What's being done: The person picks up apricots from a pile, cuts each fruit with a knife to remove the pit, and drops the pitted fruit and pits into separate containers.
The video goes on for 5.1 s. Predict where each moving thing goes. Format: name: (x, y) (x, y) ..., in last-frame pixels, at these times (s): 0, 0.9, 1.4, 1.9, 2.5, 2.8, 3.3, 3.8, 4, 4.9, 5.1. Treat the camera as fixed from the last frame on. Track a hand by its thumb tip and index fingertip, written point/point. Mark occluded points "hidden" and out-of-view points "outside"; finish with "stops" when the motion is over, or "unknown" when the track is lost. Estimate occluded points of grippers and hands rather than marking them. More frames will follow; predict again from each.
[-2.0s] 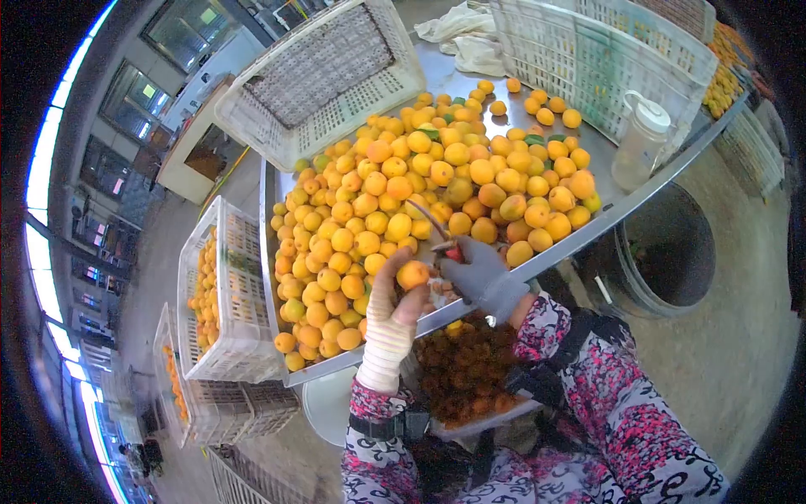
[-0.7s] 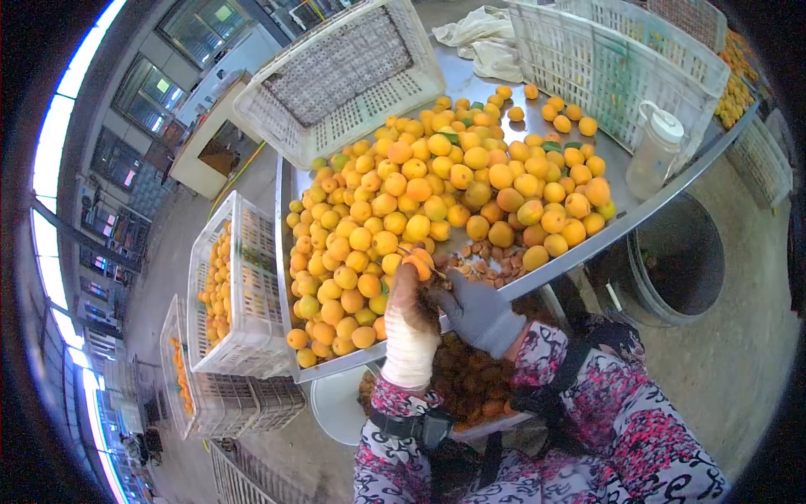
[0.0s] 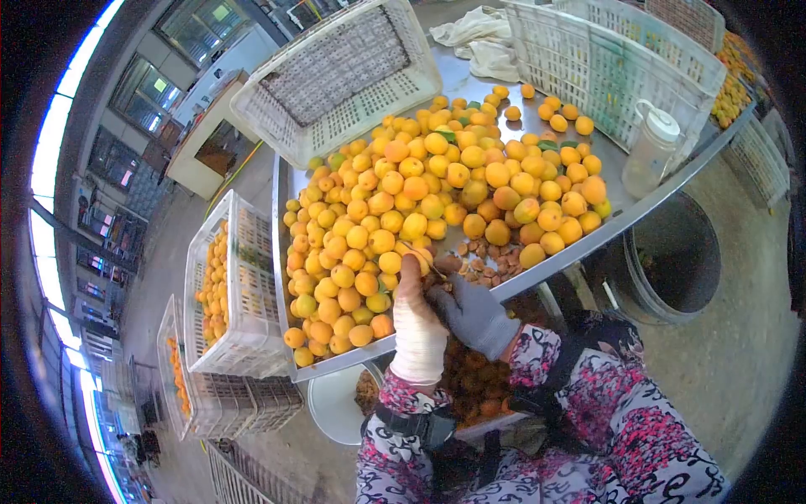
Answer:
curved knife with red handle: (441, 276) (439, 280) (458, 247) (466, 246) (497, 223) (526, 202) (528, 208) (459, 265) (444, 273) (468, 237) (464, 246)
orange apricot: (417, 261) (420, 264) (453, 279) (448, 279) (443, 293) (473, 304) (477, 308) hidden hidden hidden hidden
left hand: (408, 262)/(430, 253) (409, 261)/(424, 257) (457, 279)/(445, 257) (425, 269)/(441, 253) (419, 269)/(459, 283) (454, 275)/(484, 293) (462, 280)/(484, 295) (435, 271)/(462, 266) (418, 263)/(447, 258) (411, 303)/(394, 288) (425, 299)/(417, 269)
right hand: (433, 290)/(441, 278) (431, 292)/(434, 276) (445, 264)/(447, 263) (450, 255)/(454, 255) (476, 227)/(475, 246) (499, 198)/(500, 223) (499, 206)/(497, 222) (426, 277)/(439, 266) (439, 283)/(446, 265) (457, 253)/(471, 247) (452, 261)/(460, 248)

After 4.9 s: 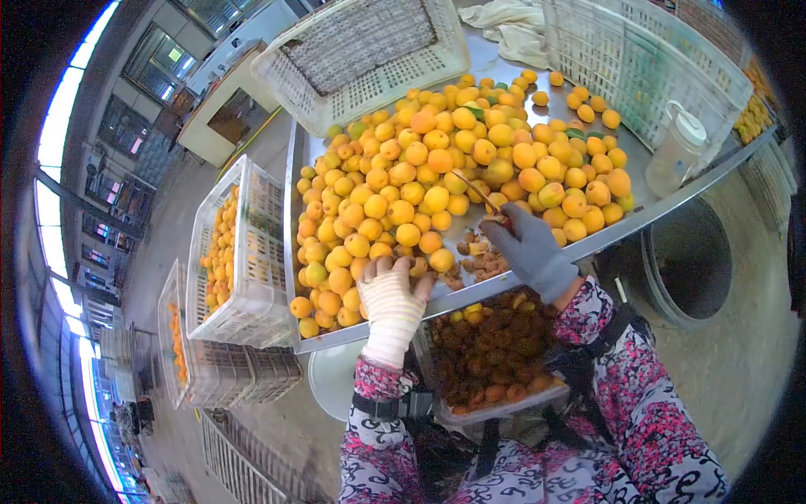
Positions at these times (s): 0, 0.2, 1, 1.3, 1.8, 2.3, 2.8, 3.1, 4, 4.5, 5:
curved knife with red handle: (496, 213) (493, 221) (505, 221) (492, 225) (477, 262) (468, 253) (470, 253) (476, 250) (466, 258) (467, 258) (472, 265)
yellow apricot: (441, 260) (444, 260) (471, 243) (438, 240) (435, 249) (435, 234) (448, 239) (446, 238) (447, 240) (442, 239) (450, 249)
left hand: (429, 278)/(413, 260) (443, 274)/(437, 243) (479, 267)/(469, 220) (445, 257)/(440, 219) (435, 258)/(440, 230) (443, 240)/(453, 222) (437, 238)/(464, 233) (452, 248)/(454, 228) (446, 237)/(445, 225) (453, 245)/(447, 229) (453, 251)/(452, 234)
right hand: (485, 228)/(498, 223) (480, 235)/(487, 223) (490, 229)/(488, 225) (484, 241)/(488, 233) (466, 277)/(476, 269) (459, 268)/(466, 257) (460, 268)/(466, 256) (464, 260)/(471, 253) (458, 271)/(466, 256) (457, 269)/(466, 264) (463, 275)/(464, 283)

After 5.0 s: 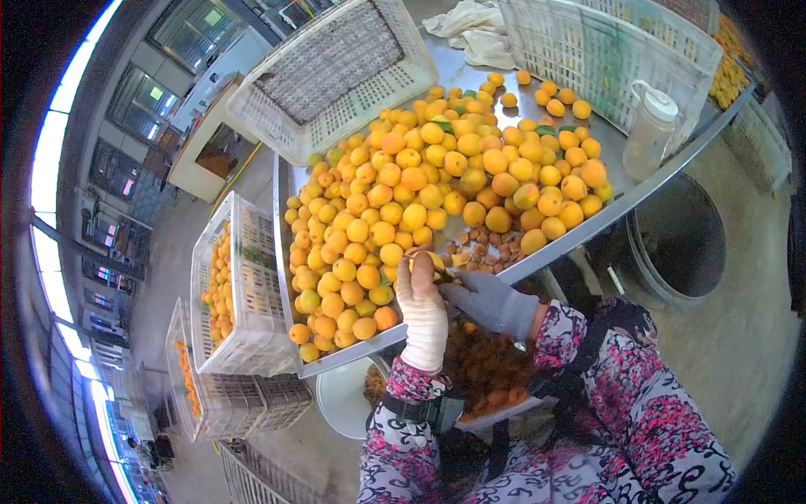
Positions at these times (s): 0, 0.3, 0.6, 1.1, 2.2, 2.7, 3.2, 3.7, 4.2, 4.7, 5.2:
curved knife with red handle: (450, 277) (454, 279) (472, 242) (474, 241) (451, 234) (456, 249) (458, 269) (451, 271) (452, 273) (484, 243) (470, 246)
yellow apricot: (428, 265) (431, 267) (404, 266) (461, 273) hidden (423, 254) (415, 254) (412, 255) (414, 263) (383, 266) (452, 276)
left hand: (429, 267)/(427, 250) (425, 269)/(433, 256) (408, 269)/(398, 248) (474, 276)/(453, 246) (431, 255)/(435, 246) (412, 256)/(423, 246) (398, 251)/(421, 246) (406, 257)/(414, 255) (431, 283)/(416, 248) (393, 269)/(397, 262) (460, 286)/(444, 260)
right hand: (441, 289)/(445, 296) (444, 292)/(447, 293) (457, 262)/(465, 270) (457, 257)/(451, 253) (429, 237)/(439, 236) (450, 259)/(456, 247) (446, 280)/(457, 265) (439, 284)/(452, 268) (442, 281)/(445, 289) (464, 265)/(472, 262) (450, 269)/(451, 259)

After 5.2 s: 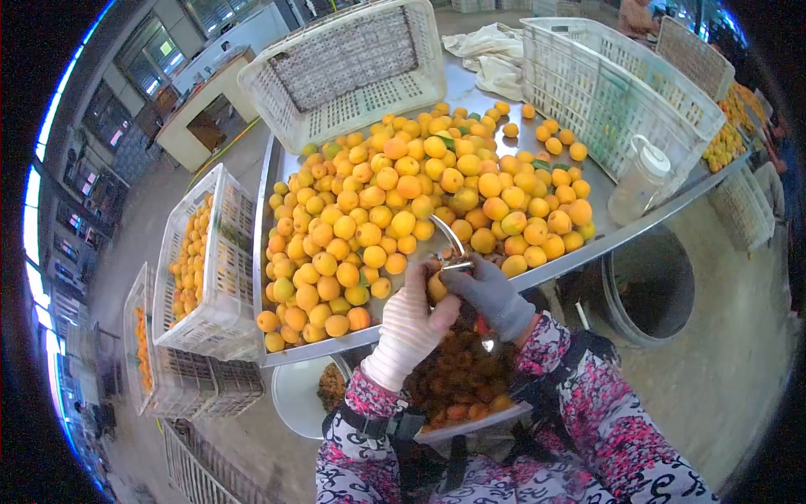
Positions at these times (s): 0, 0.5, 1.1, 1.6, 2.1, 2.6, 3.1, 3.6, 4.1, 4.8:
curved knife with red handle: (461, 260) (469, 256) (472, 252) (523, 222) (515, 228) (488, 245) (533, 218) (519, 228) (524, 220) (514, 219)
yellow apricot: (440, 286) (438, 274) (412, 284) (457, 294) (462, 309) (460, 321) (461, 306) (458, 296) (458, 299) (449, 311)
left hand: (446, 296)/(434, 269) (415, 261)/(429, 251) (391, 265)/(429, 267) (450, 282)/(464, 278) (461, 294)/(467, 277) (452, 291)/(476, 294) (475, 298)/(472, 283) (443, 280)/(459, 276) (456, 288)/(463, 290) (446, 284)/(467, 296)
right hand: (440, 279)/(440, 269) (448, 258)/(441, 259) (451, 268)/(453, 281) (500, 206)/(495, 231) (482, 223)/(480, 239) (459, 236)/(459, 255) (517, 201)/(513, 244) (488, 211)/(487, 233) (498, 206)/(496, 239) (499, 207)/(498, 246)

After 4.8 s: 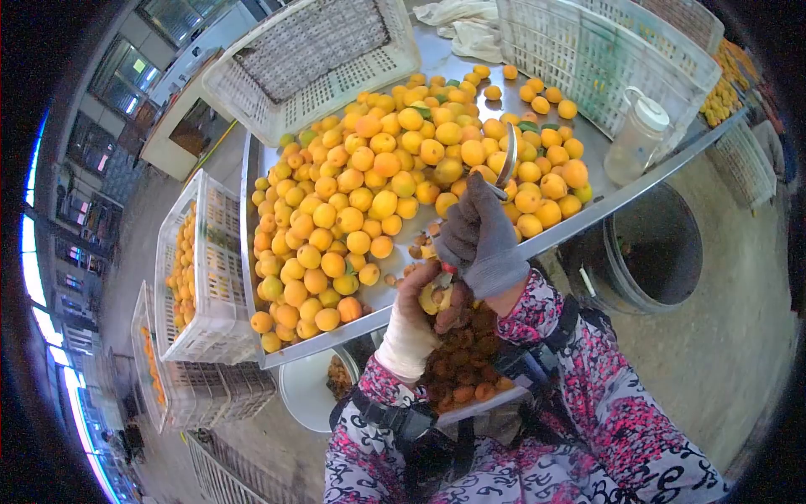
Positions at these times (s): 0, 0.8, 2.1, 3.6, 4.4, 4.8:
curved knife with red handle: (496, 189) (443, 219) (450, 232) (441, 240) (433, 237) (424, 272)
yellow apricot: (435, 297) (401, 262) (422, 316) hidden hidden hidden
orange-red apricot: (350, 309) (350, 309) (350, 309) (361, 292) (381, 261) (375, 260)
left hand: (428, 268)/(453, 279) (402, 251)/(398, 236) (411, 288)/(417, 276) (372, 300)/(346, 292) (395, 279)/(372, 232) (386, 281)/(368, 231)
right hand: (477, 176)/(480, 221) (412, 224)/(419, 239) (430, 241)/(438, 232) (419, 252)/(428, 251) (419, 259)/(428, 244) (419, 289)/(419, 270)

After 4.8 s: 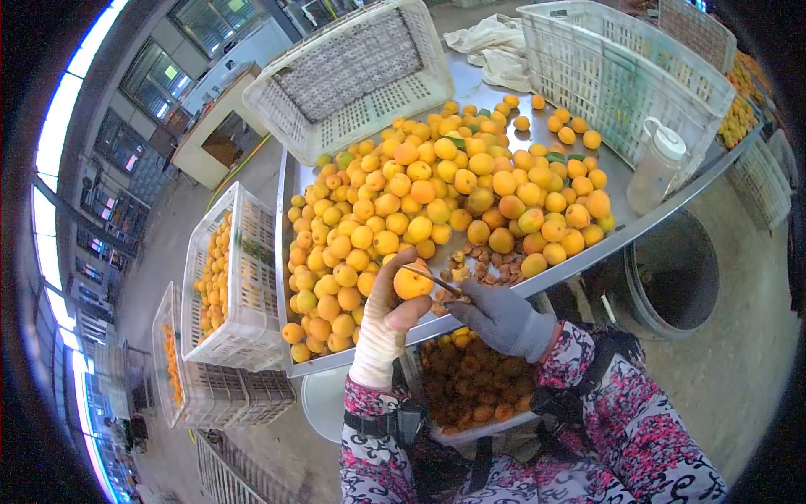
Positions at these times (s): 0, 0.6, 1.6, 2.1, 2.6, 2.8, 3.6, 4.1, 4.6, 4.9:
curved knife with red handle: (457, 294) (451, 295) (457, 285) (454, 290) (453, 288) (458, 279) (532, 221) (537, 216) (451, 268) (481, 240)
orange-red apricot: (413, 281) (427, 278) (426, 269) (430, 271) (438, 260) (427, 270) (482, 295) (478, 306) (442, 280) hidden
left hand: (424, 300)/(408, 255) (437, 291)/(436, 266) (425, 272)/(427, 252) (410, 267)/(433, 261) (426, 267)/(438, 258) (410, 264)/(426, 247) (450, 273)/(485, 268) (459, 278)/(486, 284) (437, 270)/(445, 254) (460, 261)/(454, 250)
right hand: (453, 309)/(452, 293) (441, 310)/(453, 305) (446, 297)/(453, 279) (444, 302)/(454, 282) (444, 297)/(446, 293) (448, 289)/(451, 286) (500, 215)/(498, 221) (518, 207)/(517, 243) (444, 282)/(452, 263) (470, 253)/(484, 238)

